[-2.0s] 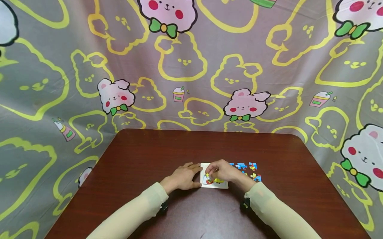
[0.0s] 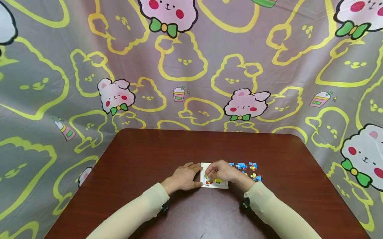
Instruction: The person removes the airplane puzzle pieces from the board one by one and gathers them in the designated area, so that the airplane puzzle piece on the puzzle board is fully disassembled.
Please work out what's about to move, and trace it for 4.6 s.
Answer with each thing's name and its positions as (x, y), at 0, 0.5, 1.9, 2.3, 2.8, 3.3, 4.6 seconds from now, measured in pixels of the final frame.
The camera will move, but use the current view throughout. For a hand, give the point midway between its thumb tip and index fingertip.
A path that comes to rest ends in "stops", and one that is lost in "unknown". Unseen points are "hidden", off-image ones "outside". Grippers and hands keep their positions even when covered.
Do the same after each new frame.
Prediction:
white puzzle piece with red and yellow patches: (206, 181) (206, 181) (222, 181) (228, 184) (233, 187) stops
right hand: (208, 177) (208, 178) (223, 177) (229, 180) (235, 184) (235, 185) (216, 178)

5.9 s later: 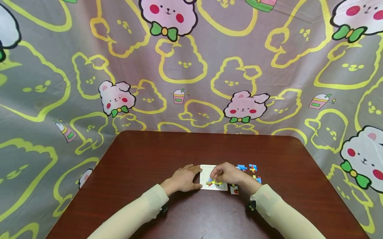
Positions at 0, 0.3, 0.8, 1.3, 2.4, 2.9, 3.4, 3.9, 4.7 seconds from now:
yellow and white puzzle piece with orange tab: (213, 183) (213, 183) (213, 182) (220, 183) (241, 185) (245, 189) stops
right hand: (213, 181) (213, 181) (213, 180) (220, 180) (241, 182) (245, 185) (246, 186) (242, 183) (228, 180)

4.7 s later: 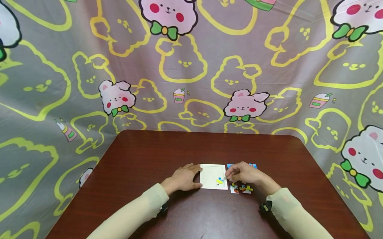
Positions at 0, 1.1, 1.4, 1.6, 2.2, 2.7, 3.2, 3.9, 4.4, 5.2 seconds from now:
blue, yellow and white corner puzzle piece: (221, 182) (221, 182) (220, 181) (220, 181) (219, 181) (224, 181) (237, 180) (252, 183) (256, 187) (257, 187)
right hand: (228, 179) (221, 180) (220, 179) (220, 179) (219, 180) (225, 178) (237, 176) (251, 179) (255, 182) (256, 182)

